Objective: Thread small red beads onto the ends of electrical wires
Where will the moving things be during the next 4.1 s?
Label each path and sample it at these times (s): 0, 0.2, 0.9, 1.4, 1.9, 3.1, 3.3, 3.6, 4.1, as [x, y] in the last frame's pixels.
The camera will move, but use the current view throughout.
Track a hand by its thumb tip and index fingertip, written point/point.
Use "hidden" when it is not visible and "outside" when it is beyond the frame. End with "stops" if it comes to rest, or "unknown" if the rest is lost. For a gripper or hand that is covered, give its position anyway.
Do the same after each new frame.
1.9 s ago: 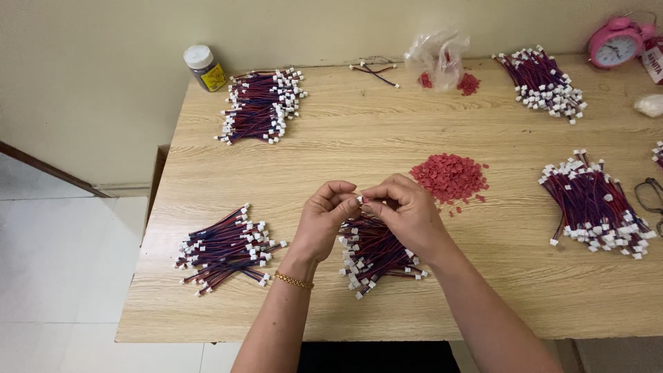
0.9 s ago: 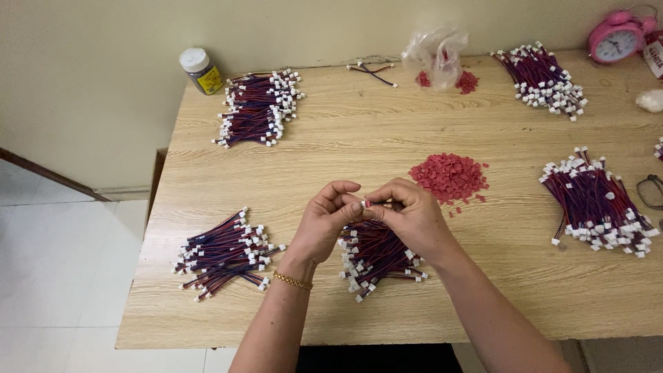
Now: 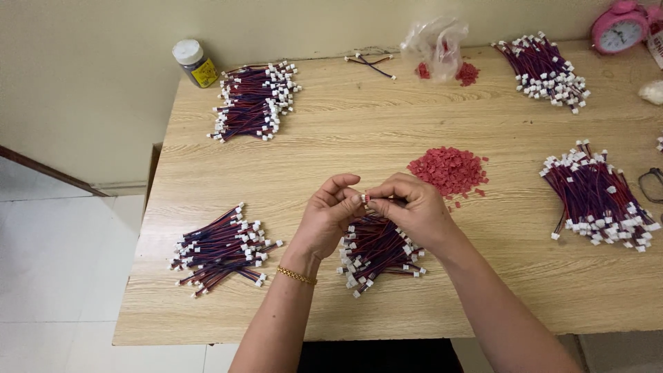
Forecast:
red and blue wire with white connectors: [385, 199] [386, 200] [384, 199] [382, 203] [383, 203] [354, 143] stops
red and blue wire with white connectors: hidden hidden hidden hidden hidden hidden hidden [373, 204] [364, 192]
left hand: [361, 195]/[357, 178] [363, 198]/[359, 180] [357, 197]/[355, 182] [361, 203]/[358, 184] [362, 202]/[359, 185] [345, 214]/[347, 201] [349, 212]/[348, 204] [356, 212]/[353, 208] [343, 191]/[344, 181]
right hand: [368, 203]/[368, 194] [367, 205]/[367, 195] [365, 204]/[364, 195] [364, 208]/[362, 199] [365, 208]/[365, 200] [399, 185]/[403, 180] [398, 180]/[402, 180] [403, 185]/[403, 177] [387, 192]/[385, 187]

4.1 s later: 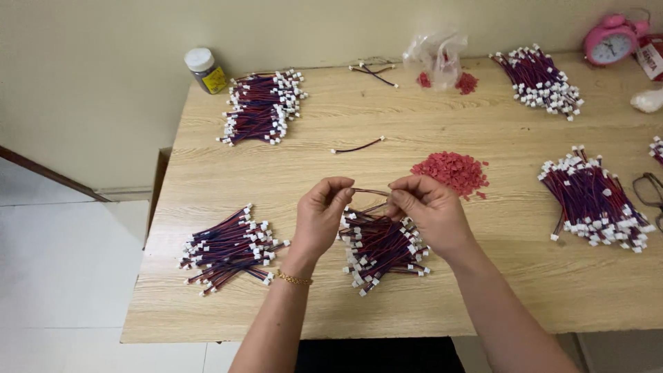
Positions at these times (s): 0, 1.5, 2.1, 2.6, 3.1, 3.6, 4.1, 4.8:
red and blue wire with white connectors: [371, 192] [386, 198] [390, 198] [389, 207] [399, 196] [371, 155] [364, 143] [364, 143]
red and blue wire with white connectors: [380, 207] [380, 207] [380, 207] [380, 207] [380, 207] [380, 207] [380, 207] [388, 195]
left hand: [350, 191]/[351, 182] [360, 196]/[356, 187] [365, 195]/[361, 187] [361, 201]/[356, 192] [376, 193]/[371, 183] [349, 153]/[345, 149] [356, 185]/[354, 175] [360, 194]/[360, 192]
right hand: [393, 192]/[391, 187] [368, 200]/[367, 193] [372, 198]/[371, 192] [369, 210]/[369, 203] [380, 200]/[381, 194] [423, 163]/[422, 155] [418, 188]/[420, 182] [425, 167]/[426, 161]

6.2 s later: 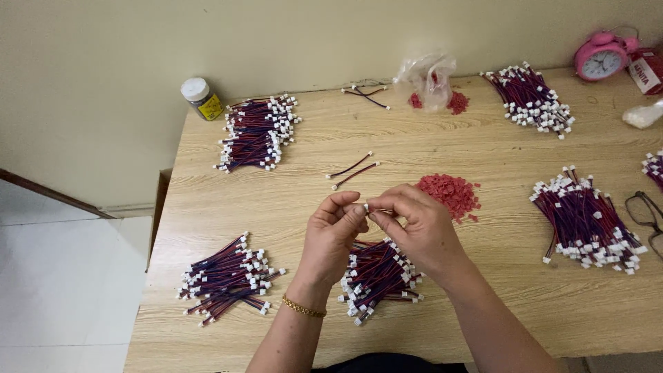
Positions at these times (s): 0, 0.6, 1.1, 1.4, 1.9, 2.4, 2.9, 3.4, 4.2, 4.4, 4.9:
red and blue wire with white connectors: [387, 211] [389, 217] [390, 215] [388, 216] [395, 218] [365, 188] stops
red and blue wire with white connectors: hidden hidden hidden hidden hidden hidden hidden [342, 259] [366, 215] [378, 183] [392, 184]
left hand: [361, 209]/[357, 197] [368, 214]/[361, 199] [367, 213]/[361, 197] [363, 214]/[356, 199] [371, 223]/[366, 203] [336, 198]/[338, 188] [353, 255]/[351, 241] [334, 269]/[332, 245] [341, 201]/[343, 197] [354, 200]/[354, 189] [350, 205]/[350, 195]
right hand: [373, 210]/[370, 204] [373, 217]/[366, 208] [369, 217]/[369, 207] [367, 217]/[365, 208] [373, 224]/[370, 220] [449, 237]/[452, 227] [431, 234]/[433, 228] [448, 223]/[446, 216] [416, 201]/[412, 193] [400, 210]/[398, 196] [380, 206]/[375, 194]

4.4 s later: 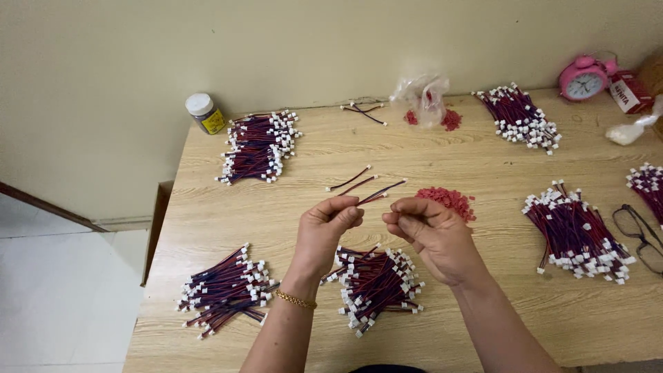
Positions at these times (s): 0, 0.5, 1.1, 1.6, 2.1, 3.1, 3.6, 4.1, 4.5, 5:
red and blue wire with white connectors: [378, 194] [392, 195] [390, 208] [395, 202] [393, 214] [392, 219] [387, 219] [386, 220] [390, 220] [393, 212]
left hand: [356, 210]/[355, 199] [351, 215]/[352, 205] [357, 215]/[357, 205] [358, 214]/[358, 204] [358, 219]/[355, 206] [358, 219]/[353, 207] [357, 220]/[352, 207] [360, 220]/[358, 210] [363, 220]/[365, 214] [359, 218]/[361, 210]
right hand: [400, 219]/[398, 206] [381, 215]/[377, 204] [374, 219]/[371, 204] [372, 212]/[369, 205] [367, 221]/[366, 212] [369, 222]/[368, 214] [371, 223]/[368, 213] [371, 224]/[366, 212] [377, 221]/[373, 215] [384, 220]/[380, 211]

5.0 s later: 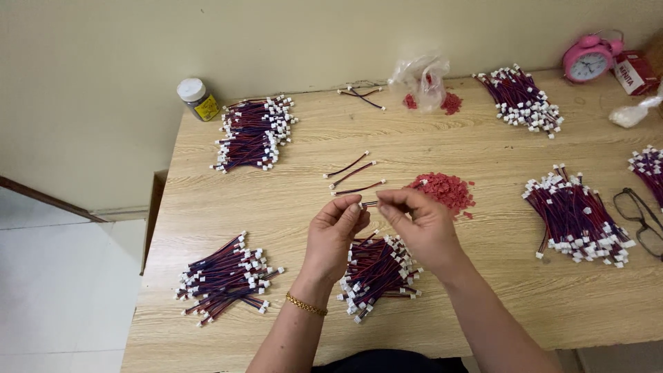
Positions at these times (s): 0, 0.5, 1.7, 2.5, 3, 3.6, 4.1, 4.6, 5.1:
red and blue wire with white connectors: [392, 200] [390, 210] [387, 213] [386, 221] [390, 230] [391, 248] [356, 186] stops
small red bead: [378, 204] hidden [367, 210] [364, 219] [366, 231] hidden hidden hidden hidden
left hand: [356, 206]/[359, 198] [358, 208]/[356, 195] [357, 212]/[356, 195] [355, 214]/[354, 203] [357, 226]/[355, 208] [361, 242]/[357, 222] [335, 201]/[336, 193] [338, 216]/[337, 203] [324, 268]/[321, 260]
right hand: [381, 208]/[377, 199] [370, 212]/[368, 205] [364, 214]/[365, 207] [361, 224]/[361, 216] [367, 233]/[368, 229] [367, 255]/[366, 245] [431, 224]/[436, 215] [448, 221]/[455, 223] [450, 228]/[454, 224]

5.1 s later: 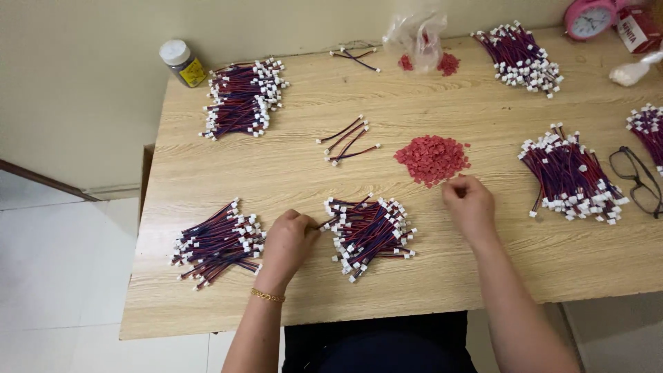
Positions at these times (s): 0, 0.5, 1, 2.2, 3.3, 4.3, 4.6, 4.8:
red and blue wire with white connectors: [330, 221] [342, 192] [393, 183] [397, 209] [391, 210] [376, 199] [346, 140] [350, 139]
small red bead: hidden [416, 180] [376, 204] hidden hidden hidden hidden hidden
left hand: [318, 234]/[315, 227] [325, 203]/[323, 198] [357, 206]/[354, 194] [371, 207]/[367, 191] [369, 212]/[365, 191] [364, 201]/[362, 186] [332, 156]/[329, 149] [332, 156]/[331, 148]
right hand: [444, 190]/[448, 187] [418, 185]/[416, 180] [378, 208]/[376, 199] [380, 214]/[378, 205] [372, 221]/[372, 213] [388, 201]/[390, 194] [453, 195]/[456, 187] [449, 186]/[453, 181]

